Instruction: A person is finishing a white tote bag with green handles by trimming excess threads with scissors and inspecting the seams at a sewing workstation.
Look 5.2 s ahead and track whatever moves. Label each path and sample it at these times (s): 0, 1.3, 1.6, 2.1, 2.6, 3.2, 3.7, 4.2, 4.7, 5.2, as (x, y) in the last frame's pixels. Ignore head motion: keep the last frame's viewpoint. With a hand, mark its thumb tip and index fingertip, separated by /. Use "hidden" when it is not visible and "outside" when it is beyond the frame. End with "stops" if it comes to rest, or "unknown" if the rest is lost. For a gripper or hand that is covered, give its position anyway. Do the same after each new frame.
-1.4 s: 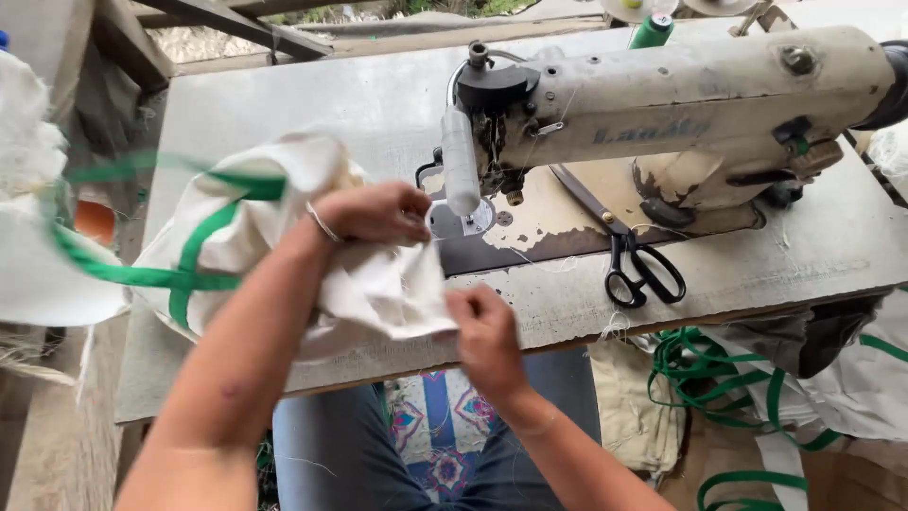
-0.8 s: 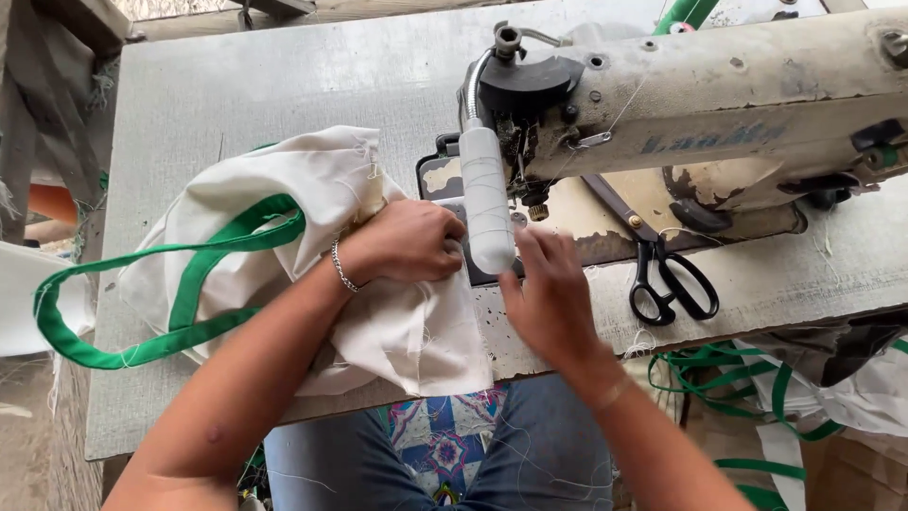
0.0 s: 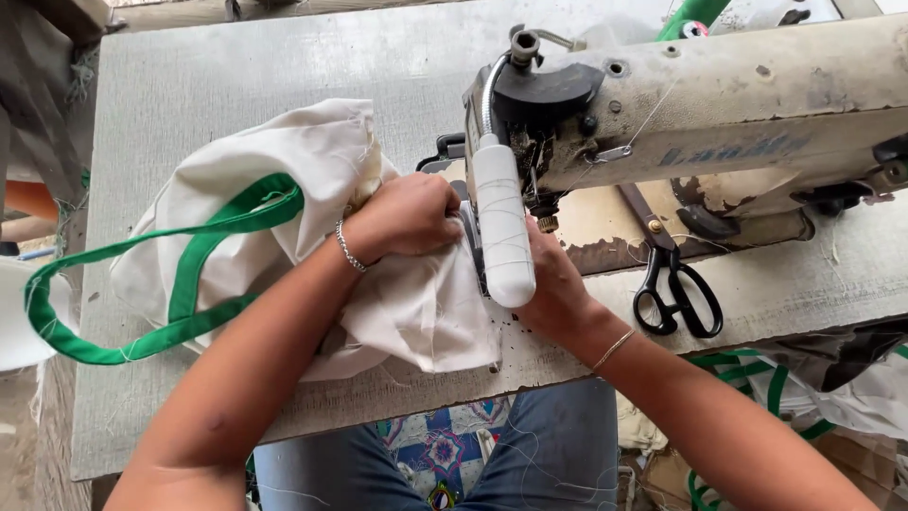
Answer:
white tote bag with green handles: (291, 238) (319, 204) (322, 203) (315, 201) (328, 212) (327, 212) (330, 200) (354, 191) (356, 209) (355, 203)
left hand: (455, 233)/(446, 239) (469, 207)/(473, 186) (448, 216)/(457, 189) (413, 250)/(440, 224) (506, 353)/(507, 301) (501, 295)/(490, 276) (443, 251)/(459, 238) (461, 250)/(474, 244) (488, 332)/(508, 323) (481, 334)/(500, 317)
right hand: (505, 256)/(499, 244) (532, 234)/(526, 230) (541, 217)/(549, 233) (511, 333)/(508, 302) (509, 319)/(508, 316) (506, 272)/(503, 271) (503, 263)/(496, 247) (535, 275)/(520, 271) (542, 327)/(532, 321) (742, 234)/(805, 203)

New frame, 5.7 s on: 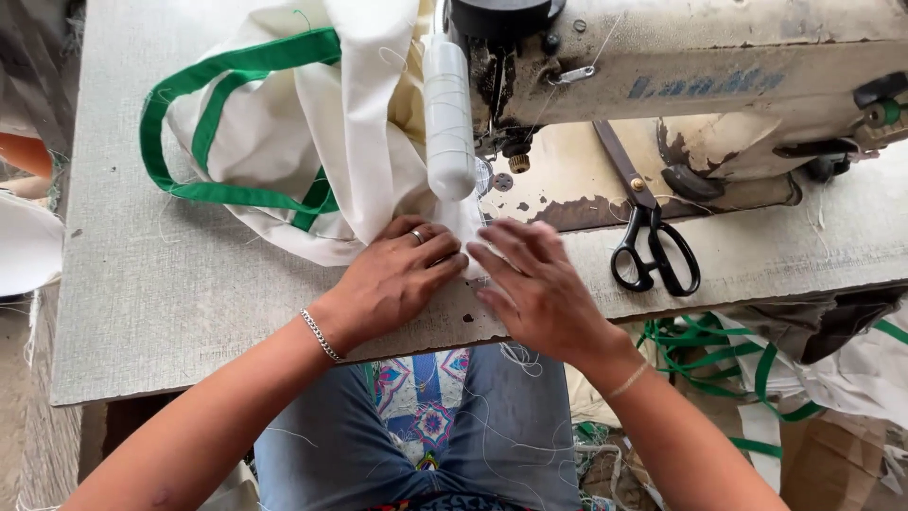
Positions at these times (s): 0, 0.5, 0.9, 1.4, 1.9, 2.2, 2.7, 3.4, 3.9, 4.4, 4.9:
white tote bag with green handles: (326, 131) (325, 133) (305, 117) (306, 81) (314, 67) (305, 65) (280, 67) (279, 78) (219, 211) (178, 222) (162, 254)
black-handled scissors: (643, 202) (643, 202) (643, 202) (643, 202) (643, 202) (643, 202) (643, 202) (643, 202) (640, 213) (581, 359) (541, 339)
left hand: (457, 269)/(464, 267) (462, 271)/(463, 274) (444, 255)/(458, 244) (447, 200)/(445, 203) (439, 177)/(451, 178) (434, 163)/(450, 161) (414, 166)/(446, 148) (415, 182)/(445, 155) (328, 333)/(335, 336) (292, 364)/(308, 349) (249, 412)/(278, 381)
right hand: (483, 283)/(483, 251) (489, 274)/(477, 272) (478, 264)/(472, 243) (469, 233)/(477, 215) (731, 181)/(789, 151) (730, 184)/(784, 153) unknown

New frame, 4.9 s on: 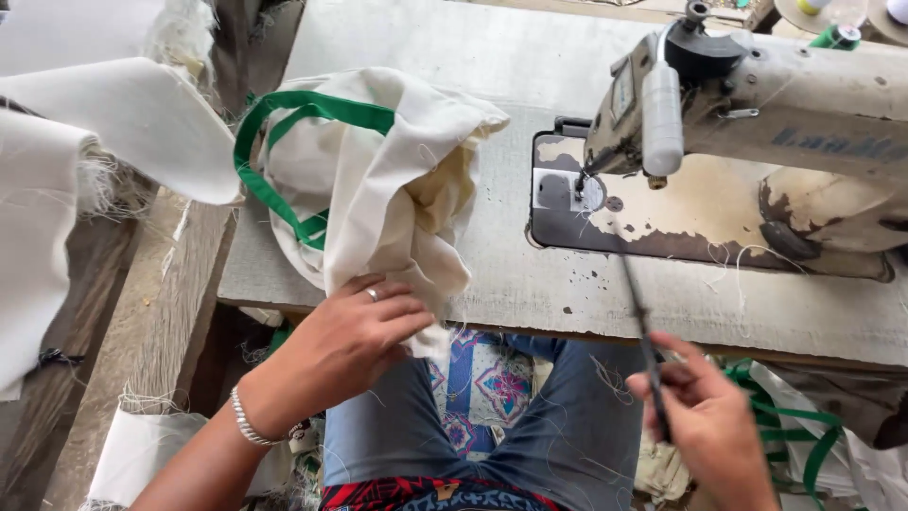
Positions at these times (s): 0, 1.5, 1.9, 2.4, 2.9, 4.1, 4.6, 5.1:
white tote bag with green handles: (372, 192) (313, 225) (279, 104) (320, 184) (306, 222) (368, 269) (353, 289) (361, 274)
black-handled scissors: (645, 338) (692, 266) stops
left hand: (396, 335)/(427, 315) (342, 200)/(329, 167) (303, 97)/(280, 44) (260, 126)/(286, 107) (226, 171)/(263, 72) (247, 359)/(181, 348) (251, 384)/(174, 374) (247, 394)/(166, 382)
right hand: (635, 387)/(639, 334) (336, 46)/(411, 93) (482, 110)/(479, 97) (507, 93)/(520, 46) (320, 147)/(359, 71) (547, 283)/(586, 233) (536, 214)/(521, 228) (552, 193)/(551, 245)

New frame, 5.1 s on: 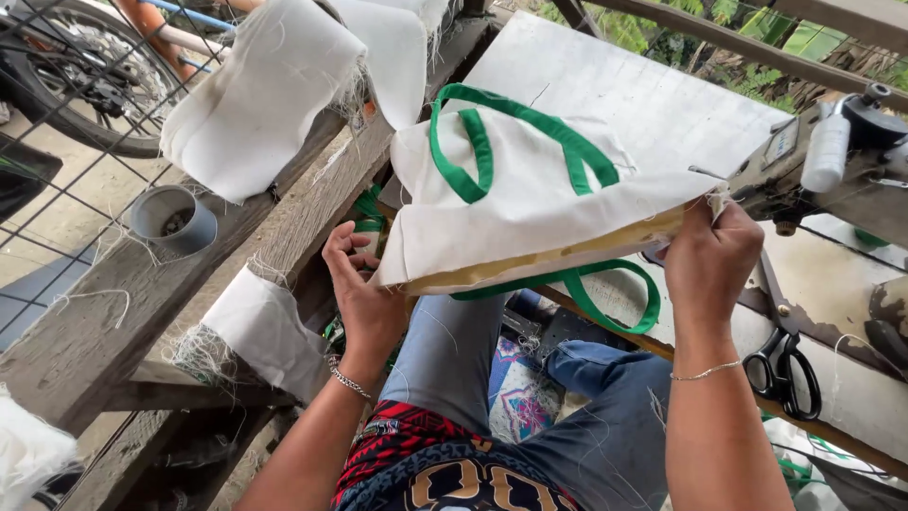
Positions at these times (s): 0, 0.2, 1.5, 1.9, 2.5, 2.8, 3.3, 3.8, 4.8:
white tote bag with green handles: (528, 199) (529, 201) hidden (470, 241) (455, 36) (513, 160) (561, 151) (567, 142) (546, 180)
left hand: (399, 262)/(357, 225) (400, 269)/(371, 233) outside (368, 148)/(378, 133) (407, 82)/(406, 88) (372, 174)/(378, 173) (390, 150)/(417, 138) (396, 120)/(403, 116) (380, 225)/(408, 189)
right hand: (703, 189)/(685, 230) (700, 193)/(689, 239) outside (640, 310)/(644, 310) (812, 6)/outside (613, 281)/(608, 261) (691, 259)/(676, 230) (725, 236)/(716, 213) (651, 314)/(638, 289)

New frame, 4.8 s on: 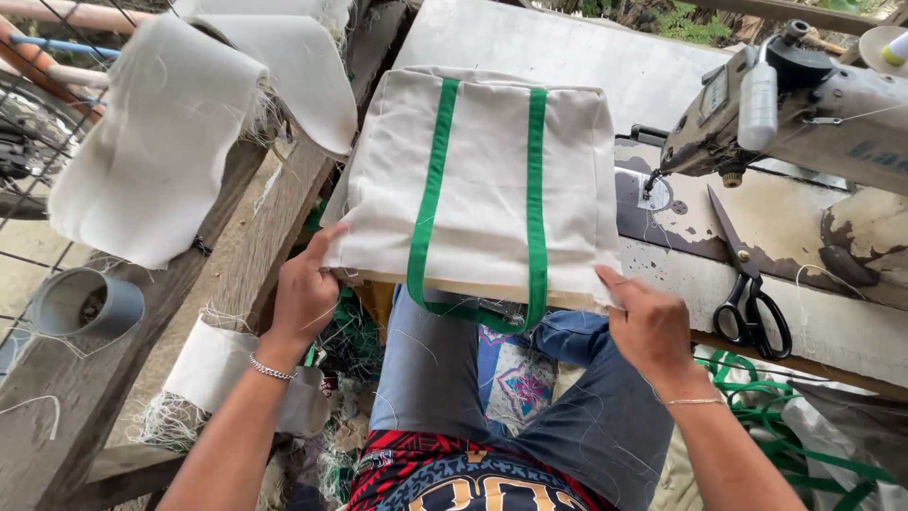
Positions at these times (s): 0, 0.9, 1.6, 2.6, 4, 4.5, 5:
white tote bag with green handles: (482, 185) (483, 192) (484, 166) (513, 162) (491, 182) (498, 183) (496, 176)
left hand: (320, 267)/(341, 224) (340, 228)/(340, 229) (345, 224)/(341, 219) (277, 344)/(272, 334) (280, 124)/(282, 134) (406, 115)/(399, 101) (97, 28)/(78, 5)
right hand: (615, 296)/(597, 274) (438, 266)/(442, 200) (424, 222)/(431, 168) (501, 272)/(482, 216) (484, 287)/(467, 243) (484, 286)/(472, 244) (471, 269)/(458, 232)

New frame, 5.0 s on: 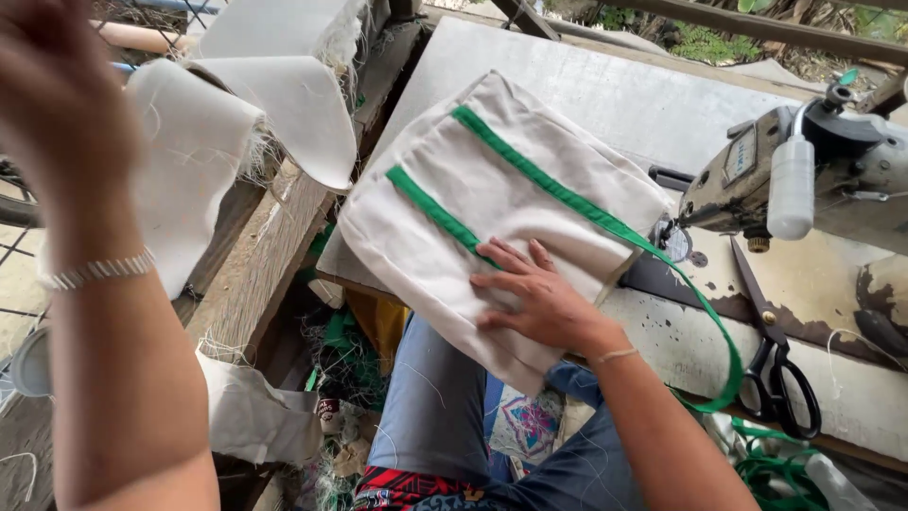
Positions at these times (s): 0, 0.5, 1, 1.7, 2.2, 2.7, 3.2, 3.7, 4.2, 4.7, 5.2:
white tote bag with green handles: (504, 224) (489, 206) (494, 277) (497, 274) (497, 274) (497, 274) (497, 274) (491, 260) (431, 257) (480, 212) (485, 211)
left hand: (93, 72)/(74, 50) (391, 359)/(394, 358) (362, 209)/(369, 194) (271, 157)/(262, 174) (126, 65)/(153, 72) (366, 205)/(366, 198) outside/(27, 136) (353, 372)/(351, 349) (365, 293)/(308, 242) (377, 195)/(334, 152) (404, 317)/(394, 296)
right hand: (473, 324)/(461, 282) (438, 315)/(448, 274) (481, 339)/(497, 276) (479, 337)/(495, 275) (485, 334)/(496, 271) (486, 333)/(496, 271) (481, 337)/(496, 274) (429, 366)/(417, 314) (443, 317)/(426, 272) (616, 312)/(615, 269) (625, 249)/(621, 264)

